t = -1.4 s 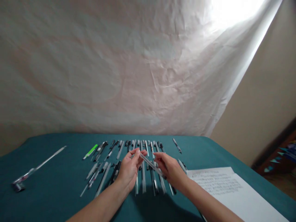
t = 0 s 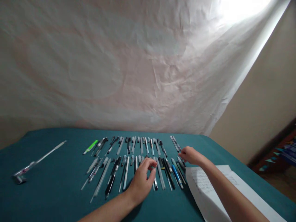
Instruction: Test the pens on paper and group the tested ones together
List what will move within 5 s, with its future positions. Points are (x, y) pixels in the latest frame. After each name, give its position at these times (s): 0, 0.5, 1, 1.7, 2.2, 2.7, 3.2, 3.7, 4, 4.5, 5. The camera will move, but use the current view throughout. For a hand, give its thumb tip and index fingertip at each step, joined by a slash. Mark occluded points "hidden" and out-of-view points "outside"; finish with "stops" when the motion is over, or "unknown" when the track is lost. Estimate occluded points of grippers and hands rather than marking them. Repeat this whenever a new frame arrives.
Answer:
thin black ink refill: (186, 165) (186, 165) hidden hidden hidden hidden (187, 162) (184, 145) (183, 146) (168, 160) (167, 161)
left hand: (155, 170)/(159, 166) (157, 171)/(162, 168) (159, 175)/(164, 173) (159, 176)/(165, 174) (158, 177)/(164, 174) (169, 179)/(170, 171) (163, 173)/(164, 168) stops
right hand: (180, 154)/(183, 160) (192, 168)/(196, 172) (184, 164)/(186, 162) (182, 161)/(183, 160) (183, 158)/(184, 159) (168, 164)/(169, 161) (188, 159)/(187, 160) (185, 152)/(182, 148) (178, 153)/(176, 153) (177, 154)/(172, 157) (184, 157)/(183, 158)

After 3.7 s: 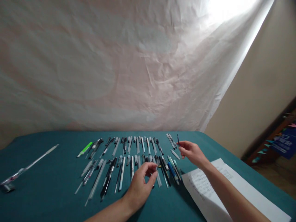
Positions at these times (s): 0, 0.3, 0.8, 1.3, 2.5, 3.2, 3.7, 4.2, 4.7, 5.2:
frosted clear pen: (175, 154) (175, 154) (175, 154) (175, 154) hidden hidden (175, 154) (175, 143) (175, 145) (165, 157)
thin black ink refill: (179, 142) (175, 144) (162, 159) (161, 160) (163, 161) (163, 161) (164, 161) (164, 161) (163, 161) hidden
right hand: (179, 149)/(177, 146) (171, 151)/(170, 150) (170, 152)/(166, 155) (179, 154)/(178, 155) (173, 149)/(170, 149) (170, 155)/(167, 155) (176, 153)/(176, 152) (177, 144)/(172, 142) (177, 146)/(173, 146) (168, 156)/(166, 156)

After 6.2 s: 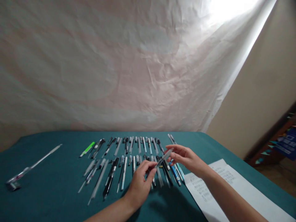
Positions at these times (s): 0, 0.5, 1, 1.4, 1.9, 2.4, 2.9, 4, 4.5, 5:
frosted clear pen: (163, 158) (163, 158) (161, 160) (161, 161) (160, 162) (160, 162) (161, 162) (165, 166) (165, 167) (161, 163)
right hand: (171, 155)/(166, 151) (173, 151)/(167, 150) (171, 153)/(166, 152) (171, 153)/(167, 153) (169, 155)/(167, 158) (169, 155)/(171, 162) (170, 156)/(172, 163) unknown

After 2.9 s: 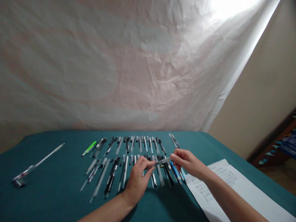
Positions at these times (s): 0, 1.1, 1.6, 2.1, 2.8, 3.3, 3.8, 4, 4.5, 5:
frosted clear pen: (162, 161) (166, 165) (166, 166) (162, 162) (163, 159) (161, 157) (170, 167) (169, 170) (183, 160) (235, 165)
white paper with handwriting: (234, 192) (234, 192) (234, 192) (234, 192) (220, 188) (215, 180) stops
left hand: (153, 167)/(157, 164) (158, 171)/(161, 170) (159, 171)/(161, 169) (159, 170)/(161, 168) (158, 169)/(162, 166) (159, 168)/(162, 166) (173, 196)/(176, 176) (172, 191)/(176, 182) (180, 210)/(180, 176) outside/(206, 206)

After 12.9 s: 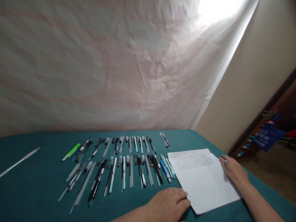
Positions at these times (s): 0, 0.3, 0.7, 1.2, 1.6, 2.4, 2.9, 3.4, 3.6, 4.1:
frosted clear pen: (225, 161) (209, 156) (167, 163) (159, 156) (168, 138) (165, 138) (167, 140) stops
teal and white pen: (171, 167) (171, 167) (171, 167) (171, 167) (171, 167) (171, 167) (171, 167) (169, 165) (169, 164) (163, 161)
left hand: (189, 216)/(193, 204) (190, 216)/(189, 190) (179, 194)/(179, 182) (174, 185)/(173, 174) (171, 185)/(171, 171) (161, 174)/(164, 172) (153, 175)/(157, 173) (154, 176)/(159, 175) (155, 176)/(159, 175) (160, 181)/(158, 165)
right hand: (222, 159)/(221, 157) (205, 153)/(203, 147) (163, 163)/(161, 160) (162, 156)/(161, 158) (167, 138)/(169, 141) (166, 137)/(168, 138) (168, 159)/(168, 155) (172, 169)/(169, 160) (173, 169)/(169, 162) (161, 166)/(160, 167)

